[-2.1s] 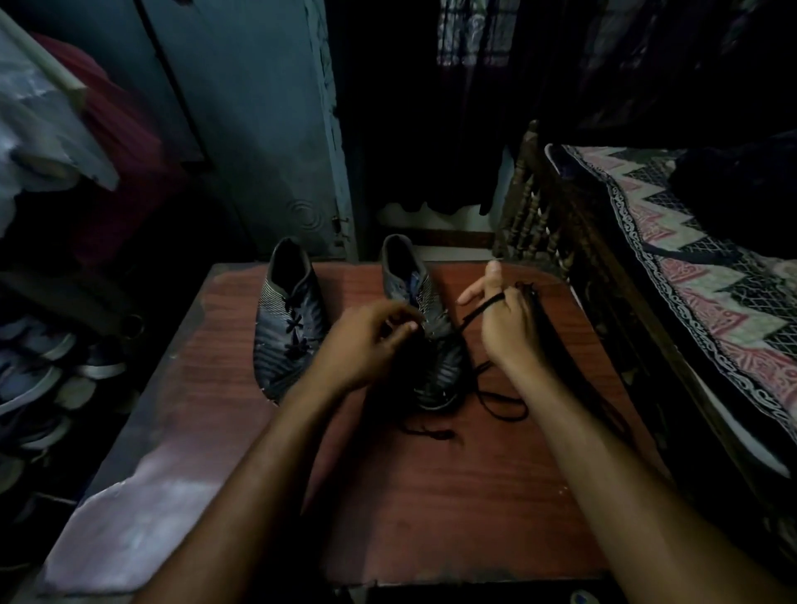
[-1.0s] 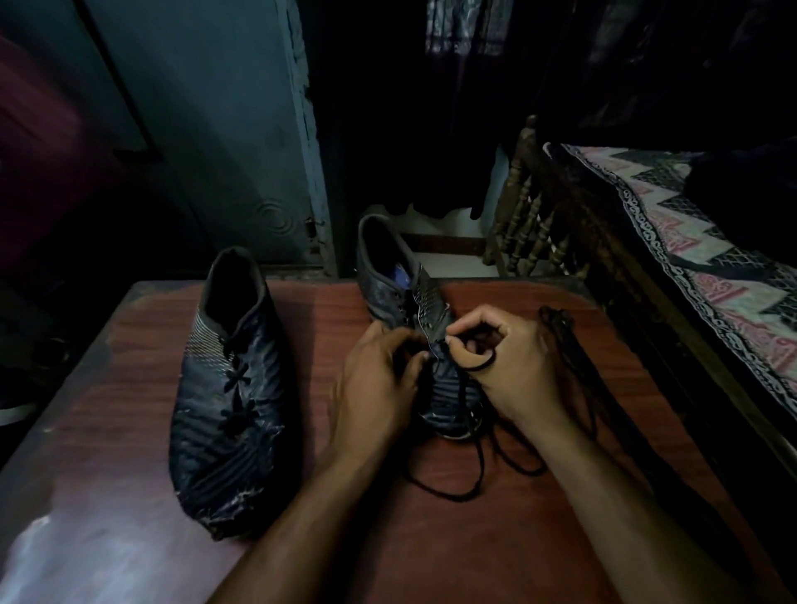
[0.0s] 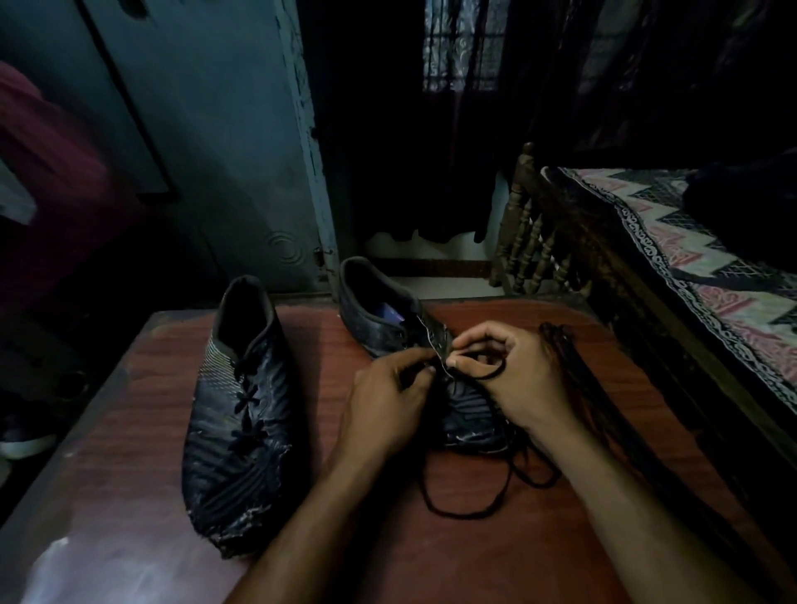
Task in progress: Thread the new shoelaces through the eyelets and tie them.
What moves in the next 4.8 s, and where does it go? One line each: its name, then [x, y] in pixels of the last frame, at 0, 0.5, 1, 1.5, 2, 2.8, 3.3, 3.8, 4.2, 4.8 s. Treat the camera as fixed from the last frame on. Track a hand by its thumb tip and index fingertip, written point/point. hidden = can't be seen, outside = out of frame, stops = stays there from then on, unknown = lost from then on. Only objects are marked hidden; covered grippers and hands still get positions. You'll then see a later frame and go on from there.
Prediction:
black shoelace: [479, 430] [470, 426] [452, 414] [453, 403] [442, 385] [431, 366] [431, 366] [443, 378] [443, 382] [449, 388]
left hand: [429, 366]/[441, 353] [412, 348]/[409, 364] [380, 328]/[380, 335] [399, 378]/[416, 337] [350, 325]/[370, 335] [344, 325]/[342, 342] [369, 353]/[371, 326] [433, 371]/[435, 353] [425, 357]/[428, 357] [444, 374]/[447, 360]
right hand: [448, 362]/[455, 351] [433, 380]/[445, 339] [442, 375]/[448, 350] [443, 367]/[448, 352] [442, 368]/[448, 352] [453, 360]/[446, 354] [443, 367]/[439, 367] [454, 364]/[439, 363] [437, 374]/[441, 373] [449, 362]/[458, 364]

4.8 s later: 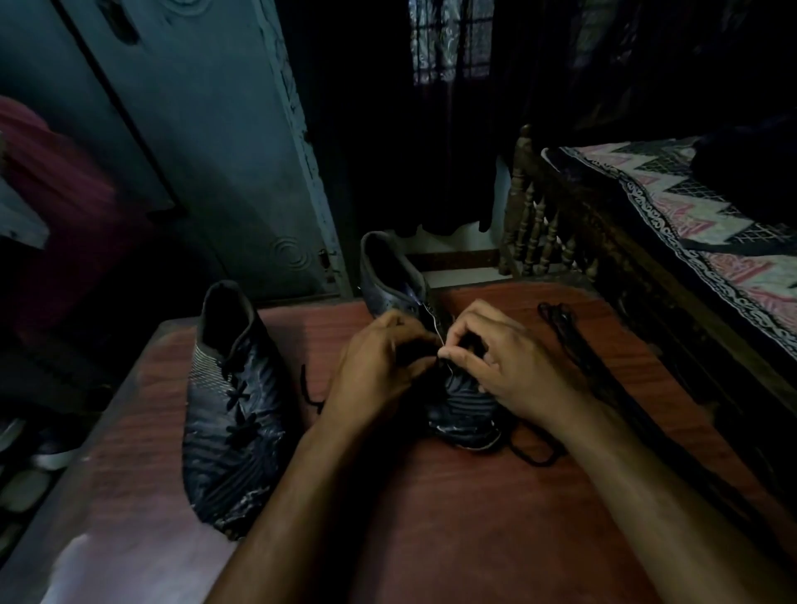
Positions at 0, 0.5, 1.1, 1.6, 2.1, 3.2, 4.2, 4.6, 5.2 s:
dark grey sports shoe: [432, 340] [439, 349] [447, 345] [448, 344] [446, 345] [443, 347] [439, 338] [437, 338] [447, 334]
black shoelace: [443, 374] [457, 377] [459, 372] [462, 370] [463, 371] [449, 369] [442, 357] [441, 355] [492, 349]
left hand: [438, 360]/[441, 346] [453, 368]/[458, 344] [460, 348]/[449, 349] [457, 344]/[452, 342] [456, 345]/[456, 358] [420, 318]/[418, 314] [412, 330]/[407, 331] [390, 316]/[395, 315] [424, 330]/[418, 316]
right hand: [440, 347]/[450, 349] [455, 359]/[465, 360] [462, 357]/[464, 352] [472, 349]/[468, 348] [477, 355]/[463, 354] [462, 360]/[465, 343] [471, 350]/[447, 337] [469, 343]/[456, 337] [453, 289]/[472, 340]

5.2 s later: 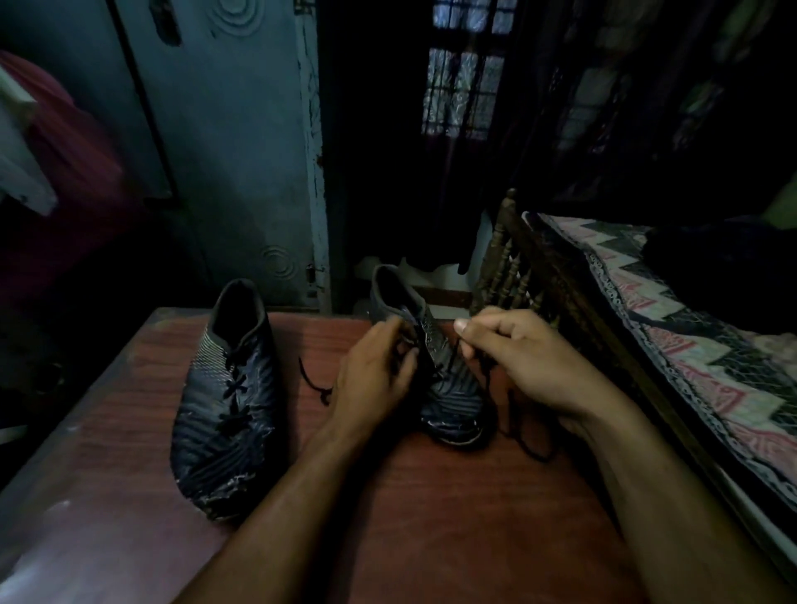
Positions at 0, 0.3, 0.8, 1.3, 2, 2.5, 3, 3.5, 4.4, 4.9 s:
dark grey sports shoe: [436, 359] [432, 361] [433, 361] [433, 361] [433, 361] [431, 364] [433, 356] [417, 352] stops
black shoelace: [479, 374] [424, 344] [451, 342] [471, 334] [433, 370] [428, 384] [415, 383] [404, 377] [395, 386] [392, 384]
left hand: [416, 352]/[413, 339] [403, 344]/[396, 332] [414, 322]/[420, 314] [390, 330]/[390, 324] [380, 324]/[389, 314] [407, 341]/[414, 339] [394, 361]/[397, 363] [391, 358]/[386, 361] [381, 356]/[383, 345] [387, 360]/[381, 341]
right hand: [455, 320]/[465, 364] [410, 245]/[389, 267] [435, 299]/[430, 282] [529, 292]/[524, 307] [444, 376]/[450, 395] [441, 371]/[435, 366] [431, 360]/[430, 366] [416, 365]/[409, 362] [404, 359]/[403, 364] [400, 364]/[399, 362]

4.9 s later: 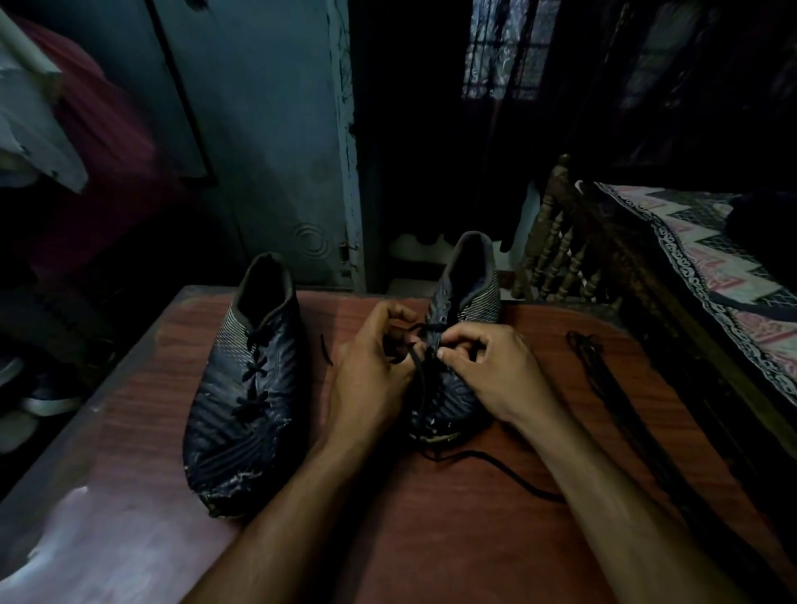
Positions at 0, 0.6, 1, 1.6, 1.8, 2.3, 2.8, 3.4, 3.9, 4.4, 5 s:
black shoelace: [428, 374] [427, 374] [425, 372] [453, 344] [465, 341] [460, 347] [462, 346] [456, 359] [455, 355] [453, 363] [451, 354]
left hand: [423, 346]/[417, 324] [431, 343]/[423, 333] [424, 350]/[421, 344] [414, 339]/[416, 341] [408, 337]/[411, 338] [408, 331]/[409, 339] [403, 328]/[406, 346] [436, 357]/[454, 340] [433, 354]/[424, 359] [440, 356]/[438, 354] [431, 362]/[420, 367]
right hand: [437, 351]/[437, 349] [438, 350]/[440, 349] [445, 346]/[448, 350] [518, 310]/[516, 315] [554, 298]/[561, 307] [499, 309]/[505, 331] [539, 289]/[554, 291] [467, 358]/[473, 356] [477, 336]/[488, 341] [474, 354]/[462, 360] [470, 337]/[470, 330]

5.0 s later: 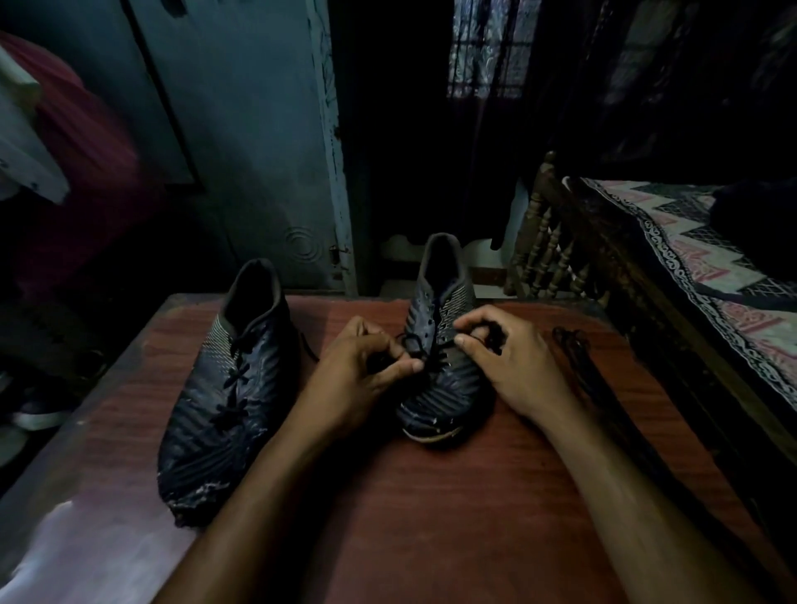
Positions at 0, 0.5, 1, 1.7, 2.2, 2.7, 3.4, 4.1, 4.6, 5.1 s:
dark grey sports shoe: [442, 342] [446, 345] [448, 351] [442, 353] [441, 357] [436, 374] [446, 375] [446, 375] [486, 381] [486, 381]
black shoelace: [437, 355] [446, 357] [453, 360] [455, 357] [453, 358] [448, 368] [449, 369] [431, 367] [486, 371] [497, 361]
left hand: [418, 364]/[407, 369] [433, 376]/[425, 392] [439, 390]/[456, 382] [425, 372]/[430, 367] [412, 372]/[426, 344] [408, 342]/[410, 323] [389, 335]/[397, 317] [401, 329]/[394, 333] [398, 329]/[408, 328] [411, 334]/[422, 317]
right hand: [456, 337]/[456, 330] [476, 321]/[471, 324] [471, 334]/[476, 335] [522, 307]/[514, 336] [548, 316]/[522, 322] [547, 315]/[528, 314] [511, 280]/[500, 285] [407, 374]/[420, 371] [530, 277]/[525, 308] [501, 298]/[491, 309]

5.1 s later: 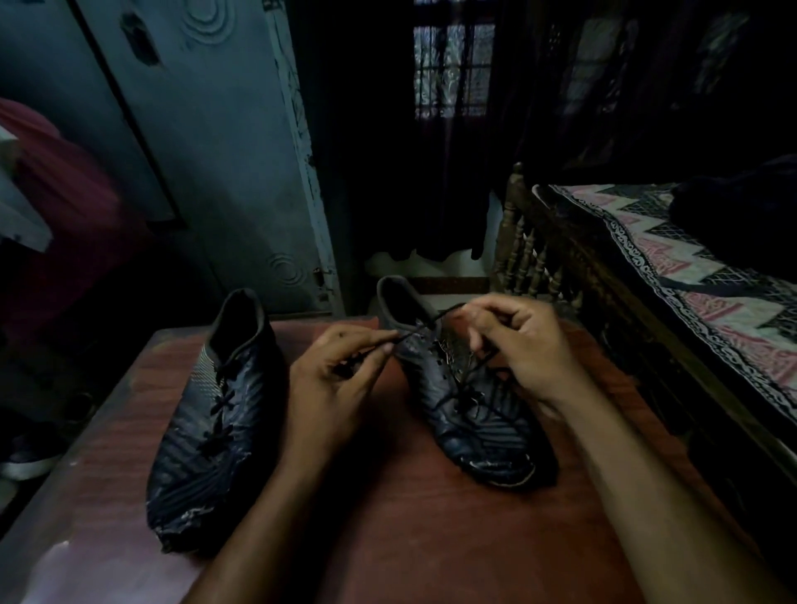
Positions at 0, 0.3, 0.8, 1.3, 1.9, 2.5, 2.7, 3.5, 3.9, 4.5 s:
dark grey sports shoe: [461, 386] [461, 386] [461, 386] [459, 391] [454, 391] [450, 392] [449, 391] [452, 388] [437, 385] [436, 381]
black shoelace: [466, 367] [474, 372] [467, 391] [462, 397] [458, 397] [451, 400] [450, 400] [448, 402] [432, 393] [428, 388]
left hand: [386, 348]/[395, 332] [394, 352]/[407, 334] [414, 366]/[421, 349] [434, 374]/[424, 340] [427, 384]/[446, 358] [422, 382]/[423, 364] [421, 381]/[421, 363] [429, 383]/[430, 368] [359, 342]/[363, 345] [379, 351]/[378, 360]
right hand: [464, 309]/[455, 319] [523, 306]/[531, 338] [447, 357]/[443, 358] [441, 366]/[433, 365] [454, 369]/[453, 363] [446, 380]/[440, 373] [433, 375]/[433, 374] [443, 381]/[445, 356] [448, 359]/[444, 344] [457, 344]/[447, 344]

